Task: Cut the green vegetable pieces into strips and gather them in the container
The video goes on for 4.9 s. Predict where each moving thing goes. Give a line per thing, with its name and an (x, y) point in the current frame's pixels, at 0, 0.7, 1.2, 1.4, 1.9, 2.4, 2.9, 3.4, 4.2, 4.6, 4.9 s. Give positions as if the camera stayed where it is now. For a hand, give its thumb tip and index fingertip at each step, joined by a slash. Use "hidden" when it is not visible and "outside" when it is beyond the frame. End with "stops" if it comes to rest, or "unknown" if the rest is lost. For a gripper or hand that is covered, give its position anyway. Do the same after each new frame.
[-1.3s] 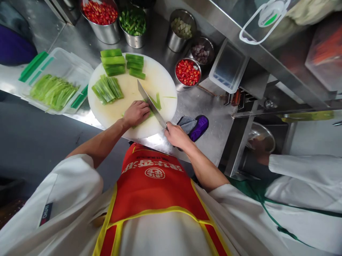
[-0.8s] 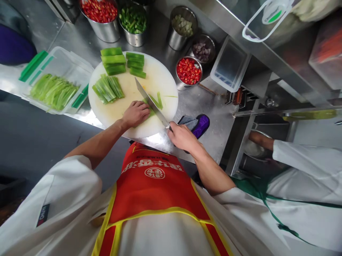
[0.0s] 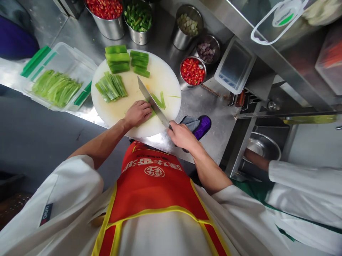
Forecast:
steel cleaver with black handle: (155, 106) (153, 106) (150, 106) (152, 107) (150, 106) (149, 108) (148, 108) (149, 111) (147, 110) stops
left hand: (152, 114)/(153, 114) (149, 117)/(152, 115) (150, 116)/(151, 115) (150, 116)/(149, 116) (148, 118)/(148, 117) (148, 118)/(148, 117) (147, 119)/(148, 117) (147, 119)/(147, 118) (135, 121)/(144, 119) (135, 118)/(144, 119) (135, 118)/(143, 120)
right hand: (168, 129)/(167, 129) (168, 131)/(167, 131) (165, 130)/(165, 130) (164, 130)/(164, 130) (164, 131)/(164, 132) (164, 132)/(164, 132) (162, 132)/(162, 132) (161, 134)/(162, 134) stops

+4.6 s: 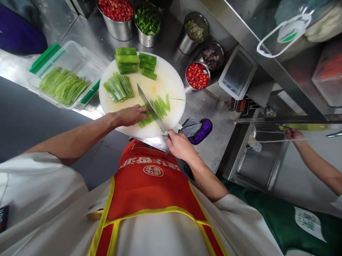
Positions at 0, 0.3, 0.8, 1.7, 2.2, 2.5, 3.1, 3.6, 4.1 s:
steel cleaver with black handle: (153, 112) (152, 111) (149, 111) (149, 114) (147, 113) (147, 114) (148, 118) (150, 122) (150, 120)
right hand: (166, 137)/(165, 137) (165, 135)/(164, 135) (164, 136)/(163, 135) (162, 138)/(162, 138) (161, 139)/(162, 139) (161, 140)/(162, 140) (162, 143)/(163, 143) stops

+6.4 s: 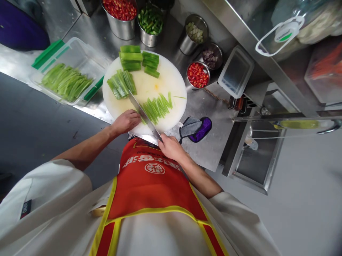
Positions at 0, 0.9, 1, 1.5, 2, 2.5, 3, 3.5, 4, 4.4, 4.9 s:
steel cleaver with black handle: (146, 119) (149, 117) (156, 115) (159, 114) (181, 127) (201, 140) (191, 115) (169, 123) (164, 131) (119, 104) (90, 80)
bunch of green pepper strips: hidden (157, 108) (159, 106) (162, 106) (160, 107) (160, 107) (157, 115) (156, 106) (151, 106) (99, 72) (91, 66)
right hand: (160, 141)/(160, 141) (162, 139)/(160, 139) (168, 140)/(164, 135) (168, 143)/(159, 130) unknown

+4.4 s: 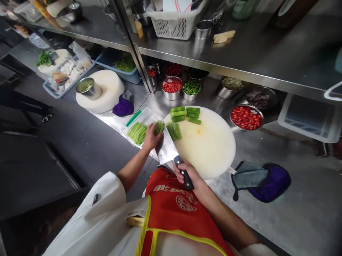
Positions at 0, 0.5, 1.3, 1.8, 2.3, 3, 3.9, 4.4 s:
steel cleaver with black handle: (169, 149) (152, 131) (167, 144) (161, 141) (156, 132) (199, 154) (171, 152) (173, 153)
bunch of green pepper strips: (159, 128) (151, 120) (152, 120) (146, 120) (148, 120) stops
pile of flat green pepper pieces: (174, 131) (174, 131) (174, 131) (174, 131) (174, 131) (175, 132) (174, 134) (182, 143)
left hand: (162, 134)/(157, 123) (152, 125)/(153, 118) (152, 123)/(153, 121) (148, 113)/(147, 113) (146, 119)/(150, 119) (171, 127)/(171, 124) (173, 129)/(177, 125) (183, 137)/(188, 132)
right hand: (177, 168)/(178, 167) (152, 144)/(153, 148) (169, 172)/(169, 165) (160, 165)/(163, 161) (155, 154)/(159, 152) (204, 183)/(204, 179) (151, 163)/(155, 166) (155, 165)/(160, 166)

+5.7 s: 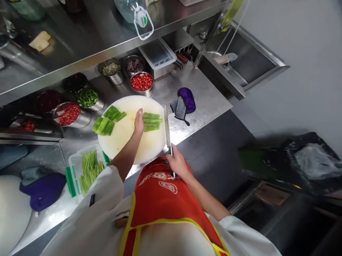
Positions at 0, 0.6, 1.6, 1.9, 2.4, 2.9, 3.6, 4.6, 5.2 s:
steel cleaver with black handle: (168, 132) (161, 135) (165, 133) (175, 127) (179, 112) (174, 106) (168, 109) (169, 113) (169, 113)
pile of flat green pepper pieces: (152, 122) (147, 122) (150, 121) (153, 120) (158, 115) (158, 112) (155, 114) (154, 118) (154, 118)
left hand: (139, 111)/(141, 109) (147, 113)/(149, 109) (152, 130)/(156, 127) (159, 122)/(157, 113) (155, 129)/(155, 121) (160, 129)/(156, 121) (159, 132)/(144, 126) (157, 139)/(140, 131) (157, 135)/(139, 130)
right hand: (168, 156)/(167, 145) (157, 157)/(159, 144) (165, 160)/(165, 149) (182, 151)/(180, 145) (196, 130)/(193, 127) (195, 121)/(193, 120) (190, 119)/(188, 119) (189, 123)/(184, 123) (189, 123)/(183, 123)

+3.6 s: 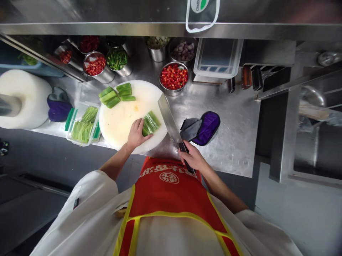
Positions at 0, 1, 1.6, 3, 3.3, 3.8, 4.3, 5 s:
steel cleaver with black handle: (171, 126) (171, 129) (170, 129) (161, 122) (160, 123) (159, 122) (158, 121) (156, 121)
left hand: (152, 135)/(144, 119) (146, 139)/(137, 122) (149, 135)/(138, 120) (155, 124)/(158, 122) (155, 123)/(159, 122) (155, 124)/(157, 123) (150, 125)/(154, 124) (151, 126)/(156, 125)
right hand: (180, 154)/(179, 151) (179, 155)/(176, 149) (178, 155)/(175, 148) (176, 145)/(175, 143) (174, 145)/(174, 142) (172, 143)/(172, 141) (172, 141)/(172, 139) (171, 141)/(171, 138)

